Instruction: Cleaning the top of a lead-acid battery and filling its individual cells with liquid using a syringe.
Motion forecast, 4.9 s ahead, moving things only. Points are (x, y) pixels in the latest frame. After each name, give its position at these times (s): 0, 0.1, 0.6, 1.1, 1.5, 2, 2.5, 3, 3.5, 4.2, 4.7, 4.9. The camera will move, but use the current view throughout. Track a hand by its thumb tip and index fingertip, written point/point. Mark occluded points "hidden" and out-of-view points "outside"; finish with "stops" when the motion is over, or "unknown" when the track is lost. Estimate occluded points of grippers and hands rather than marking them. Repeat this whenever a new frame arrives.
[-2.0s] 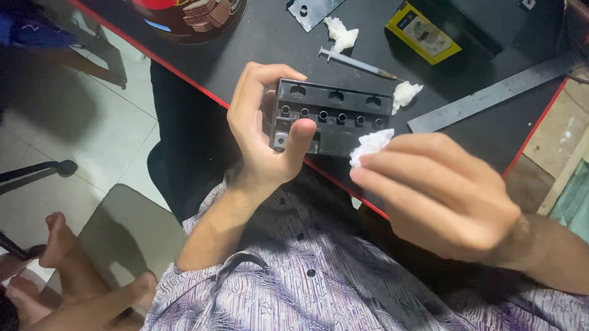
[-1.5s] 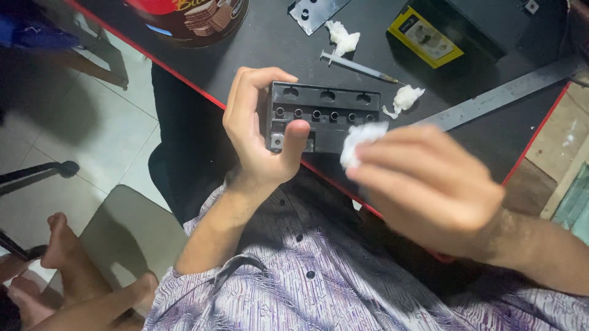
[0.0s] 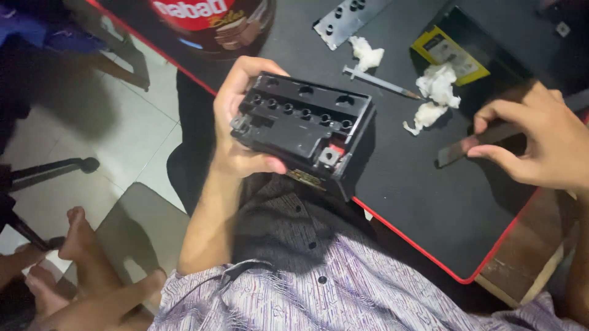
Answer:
black battery with six open cells: (304, 131) (304, 128) (308, 133) (292, 123) (291, 112) (300, 108) (321, 129) (322, 133) (324, 138) (334, 140) stops
steel ruler: (511, 131) (506, 139) (485, 146) (375, 203) (357, 171) (370, 182) (386, 190) (377, 181) (384, 195) (392, 196) (396, 192) (399, 210)
left hand: (278, 167)/(279, 75) (279, 167)/(277, 78) (313, 189)/(259, 100) (321, 176)/(231, 118) (321, 162)/(234, 108) (324, 149)/(244, 100) (336, 178)/(276, 113) (341, 175)/(274, 109) (312, 168)/(261, 146) (316, 182)/(269, 152) (312, 197)/(274, 154) (311, 189)/(271, 154)
right hand: (469, 152)/(481, 133) (476, 147)/(492, 142) (493, 140)/(496, 144) (386, 211)/(393, 201) (375, 190)/(380, 182) (388, 218)/(391, 190) (394, 226)/(405, 208) (388, 211)/(405, 206) (392, 223)/(410, 226) (402, 228)/(424, 228) (412, 221)/(423, 219) (413, 233)/(446, 252)

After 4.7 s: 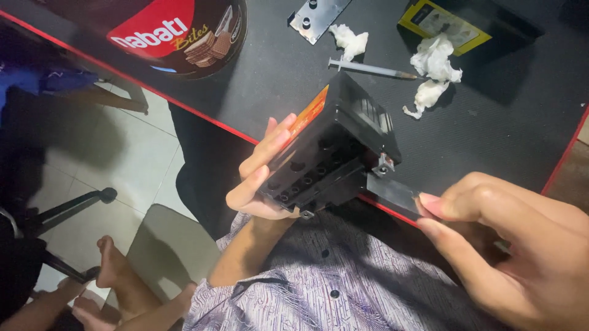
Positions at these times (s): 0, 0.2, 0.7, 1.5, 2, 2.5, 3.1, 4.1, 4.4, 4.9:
black battery with six open cells: (329, 147) (326, 147) (323, 146) (338, 154) (334, 143) (332, 127) (341, 116) (330, 116) (334, 113) (334, 113)
steel ruler: (398, 195) (405, 215) (405, 197) (408, 206) (444, 192) (465, 128) (403, 164) (410, 158) (454, 163) (432, 148)
left hand: (312, 209)/(264, 173) (310, 201)/(261, 174) (323, 193)/(258, 168) (328, 188)/(271, 179) (334, 188)/(267, 154) (358, 172)/(304, 115) (362, 156)/(289, 113) (341, 165)/(288, 115) (338, 173)/(268, 119) (329, 174)/(306, 171)
right hand: (422, 221)/(434, 218) (425, 234)/(465, 250) (432, 223)/(442, 218) (431, 231)/(457, 229) (476, 225)/(470, 212) (496, 141)/(499, 125) (428, 179)/(425, 161) (433, 167)/(423, 151) (447, 166)/(443, 197) (449, 157)/(450, 145)

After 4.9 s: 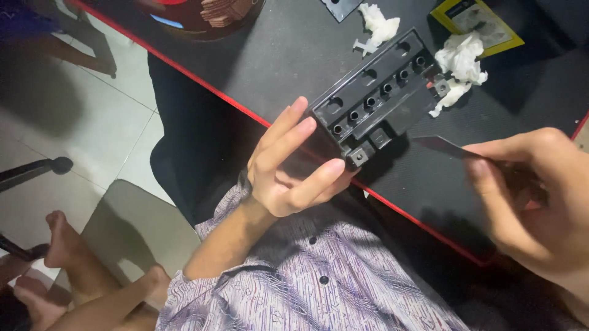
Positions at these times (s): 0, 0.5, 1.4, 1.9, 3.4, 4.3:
black battery with six open cells: (375, 101) (377, 101) (389, 112) (390, 114) (389, 116) (374, 96)
steel ruler: (456, 150) (436, 148) (443, 157) (447, 160) (453, 149) (470, 190)
left hand: (352, 167)/(334, 163) (365, 153)/(302, 97) (374, 180)/(328, 134) (377, 184)/(329, 134) (379, 177)/(330, 137) (350, 141)/(314, 73)
right hand: (473, 162)/(474, 149) (457, 165)/(458, 154) (472, 174)/(473, 186) (480, 180)/(484, 216) (537, 160)/(481, 144) (474, 188)/(465, 181)

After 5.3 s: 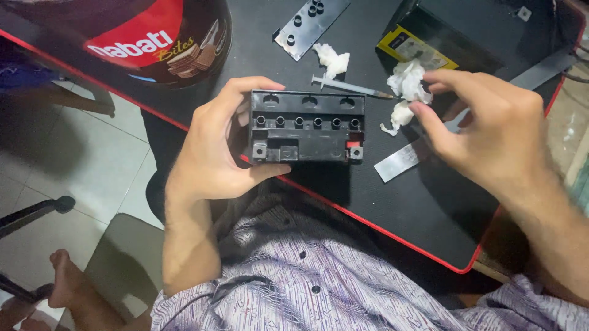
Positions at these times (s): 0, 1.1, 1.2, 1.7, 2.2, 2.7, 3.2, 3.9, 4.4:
black battery with six open cells: (306, 129) (307, 136) (307, 135) (309, 135) (307, 131) (308, 129) (305, 126) (304, 117) (322, 120)
large crumpled white tissue: (410, 81) (369, 45) (369, 45) (369, 45) (361, 47) (365, 86) (404, 115) (378, 113) hidden
small twisted white tissue: (400, 115) (404, 104) (404, 107) (346, 53) hidden hidden hidden hidden hidden
thin plastic syringe: (351, 87) (351, 87) (351, 87) (351, 87) (351, 87) (351, 87) (351, 87) (354, 80) (357, 75)
left hand: (298, 169)/(279, 91) (288, 165)/(279, 96) (288, 165)/(279, 96) (289, 164)/(278, 96) (287, 166)/(273, 95) (299, 168)/(275, 93) (296, 165)/(268, 92) (294, 156)/(266, 82) (311, 162)/(284, 85)
right hand: (419, 102)/(427, 77) (406, 124)/(412, 101) (408, 124)/(403, 103) (339, 54)/(343, 51) (394, 59)/(391, 70) (381, 93)/(378, 93) (446, 127)/(428, 117) (373, 101)/(415, 115) (387, 92)/(378, 82)

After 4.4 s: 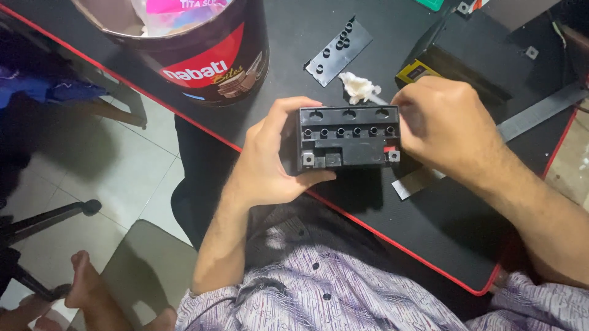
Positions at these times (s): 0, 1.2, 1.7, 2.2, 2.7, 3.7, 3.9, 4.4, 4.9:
black battery with six open cells: (349, 138) (361, 135) (403, 126) stops
left hand: (337, 175)/(318, 107) (351, 174)/(334, 107) outside outside outside outside outside outside outside

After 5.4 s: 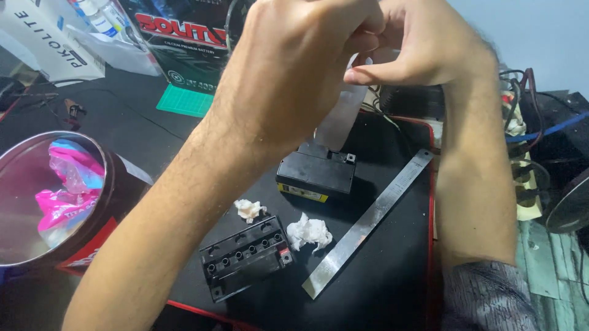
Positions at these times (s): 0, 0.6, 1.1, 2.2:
left hand: (332, 41)/(346, 42) (347, 31)/(350, 40) (345, 33)/(339, 45) (349, 46)/(342, 54)
right hand: (350, 83)/(345, 66) (350, 83)/(341, 63) (346, 84)/(333, 62) (344, 85)/(346, 71)

